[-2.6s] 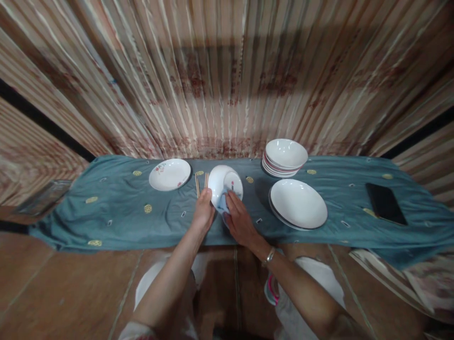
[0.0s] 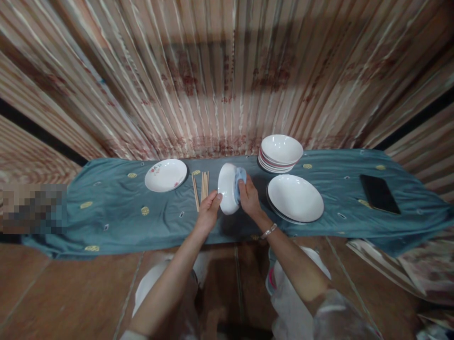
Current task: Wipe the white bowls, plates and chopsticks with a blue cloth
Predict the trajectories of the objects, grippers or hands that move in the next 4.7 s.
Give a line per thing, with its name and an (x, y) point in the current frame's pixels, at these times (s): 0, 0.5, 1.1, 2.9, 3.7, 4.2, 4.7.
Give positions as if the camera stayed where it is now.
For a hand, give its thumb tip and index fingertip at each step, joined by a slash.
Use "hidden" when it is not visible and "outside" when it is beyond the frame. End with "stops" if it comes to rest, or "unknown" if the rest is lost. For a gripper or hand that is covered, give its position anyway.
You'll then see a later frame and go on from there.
blue cloth: (240, 181) (240, 189) (237, 205) (243, 184) (245, 191) (235, 198) (222, 196)
left hand: (223, 194)/(224, 200) (222, 192)/(221, 197) (219, 191)/(221, 196) (220, 195)/(220, 202) (205, 187)/(203, 189) (211, 188)/(210, 189) (221, 191)/(221, 191)
right hand: (241, 180)/(239, 169) (242, 190)/(237, 183) (238, 209)/(239, 193) (246, 174)/(240, 179) (247, 182)/(238, 183) (234, 203)/(239, 185) (221, 205)/(222, 185)

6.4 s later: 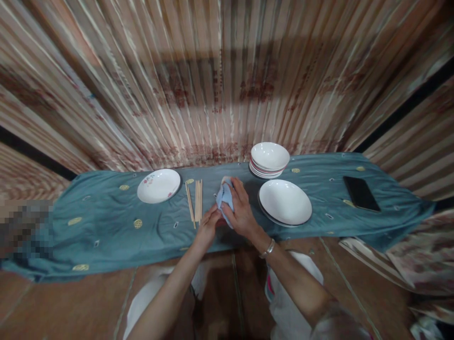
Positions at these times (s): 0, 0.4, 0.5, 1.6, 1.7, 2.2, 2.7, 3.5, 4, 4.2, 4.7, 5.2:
blue cloth: (224, 201) (228, 202) (230, 201) (236, 189) (236, 191) (236, 202) (230, 204) (230, 194) (231, 196) (230, 200) (223, 201) (230, 188)
right hand: (223, 204)/(225, 184) (226, 207)/(225, 187) (228, 202)/(226, 184) (236, 182)/(232, 184) (236, 186)/(233, 185) (238, 203)/(239, 189) (233, 206)/(232, 190) (233, 194)/(231, 180) (234, 198)/(233, 185) (233, 203)/(233, 189) (222, 207)/(225, 186) (230, 186)/(227, 175)

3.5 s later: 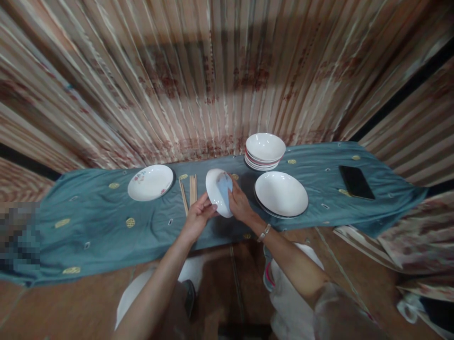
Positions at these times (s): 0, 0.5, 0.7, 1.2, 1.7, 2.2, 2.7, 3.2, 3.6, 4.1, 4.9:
blue cloth: (225, 189) (226, 191) (225, 195) (217, 197) (224, 183) (234, 185) (235, 192) (230, 202) (226, 205) (214, 203) (206, 200)
left hand: (221, 206)/(218, 188) (216, 208)/(212, 191) (213, 208)/(209, 190) (217, 210)/(213, 191) (221, 214)/(220, 196) (220, 214)/(218, 196) (214, 210)/(210, 193) (210, 207)/(205, 190) (210, 206)/(206, 191) (216, 210)/(212, 192) (219, 221)/(219, 216)
right hand: (227, 189)/(226, 175) (228, 193)/(228, 180) (228, 198)/(227, 184) (217, 203)/(218, 181) (224, 181)/(221, 169) (233, 183)/(230, 177) (236, 192)/(233, 186) (230, 207)/(233, 190) (226, 212)/(231, 191) (215, 212)/(215, 189) (207, 208)/(200, 194)

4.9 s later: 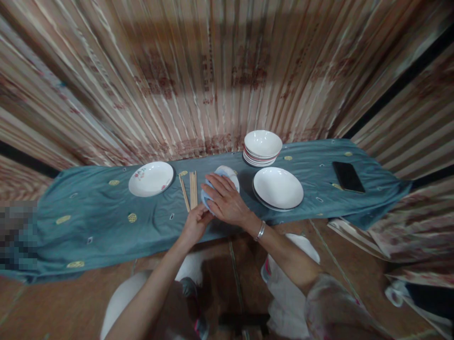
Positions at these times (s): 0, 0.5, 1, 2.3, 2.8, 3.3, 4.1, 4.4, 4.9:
white floral plate: (223, 189) (223, 194) (219, 193) (203, 186) (221, 178) (217, 183) (210, 193) (209, 195) (214, 197)
blue cloth: (207, 194) (221, 176) hidden (212, 195) (239, 171) (237, 185) (227, 183) (223, 195) (224, 191)
left hand: (219, 214)/(220, 209) (221, 216)/(223, 202) (216, 212)/(216, 196) (205, 194)/(202, 182) (211, 195)/(206, 184) (196, 195)/(199, 193) (200, 201)/(201, 203) (201, 203)/(201, 205) (204, 205)/(191, 192)
right hand: (208, 201)/(201, 188) (223, 173)/(217, 166) unknown

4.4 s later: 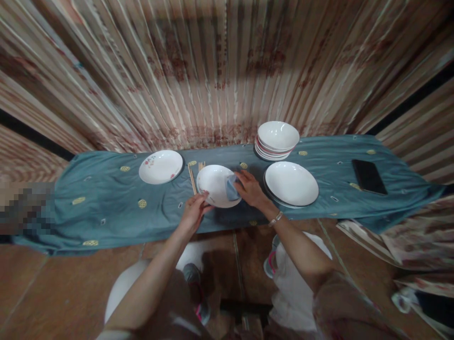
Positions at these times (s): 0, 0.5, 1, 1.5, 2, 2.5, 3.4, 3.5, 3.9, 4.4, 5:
white floral plate: (219, 186) (223, 188) (223, 189) (227, 190) (224, 189) (226, 189) (226, 189) (225, 189) (224, 189) (225, 186) (246, 173)
blue cloth: (231, 187) (233, 183) (223, 178) (211, 179) (213, 196) (229, 207) (229, 180) (227, 178) (218, 186) (233, 202) (290, 193)
left hand: (210, 193)/(209, 195) (214, 195)/(200, 182) (216, 198)/(202, 182) (216, 197)/(203, 182) (216, 196)/(202, 181) (217, 198)/(203, 179) (218, 198)/(203, 180) (218, 198)/(203, 180) (217, 197)/(202, 180) (216, 192)/(203, 177) (229, 182)/(219, 166)
right hand: (235, 184)/(233, 174) (240, 182)/(235, 177) (229, 178)/(226, 167) (214, 188)/(206, 173) (214, 199)/(209, 195) (233, 209)/(226, 209) (231, 183)/(226, 179) (228, 184)/(222, 177) (223, 196)/(213, 189) (237, 199)/(229, 203) (287, 167)/(278, 175)

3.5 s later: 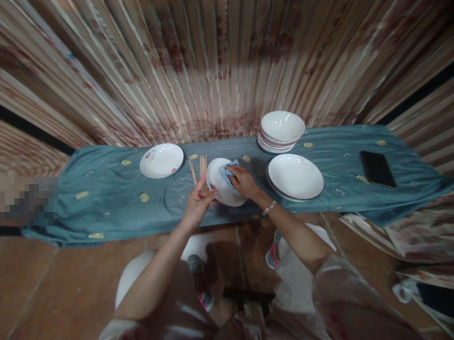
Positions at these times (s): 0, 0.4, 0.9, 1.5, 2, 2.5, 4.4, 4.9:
white floral plate: (227, 182) (226, 182) (226, 179) (248, 165) (292, 167) (297, 173) (295, 177) (295, 177)
blue cloth: (228, 171) (219, 180) (235, 196) (294, 186) (324, 192) (331, 197) (186, 194) hidden
left hand: (220, 192)/(205, 173) (218, 190)/(203, 174) (217, 186)/(204, 170) (231, 175)/(221, 159) (275, 175)/(263, 160) (281, 180)/(270, 166) (163, 179)/(171, 175) (157, 181)/(163, 174)
right hand: (230, 177)/(224, 170) (225, 189)/(214, 183) (239, 193)/(231, 196) (292, 159)/(282, 167) (318, 173)/(312, 175) (322, 180)/(316, 177) (181, 182)/(181, 186) unknown

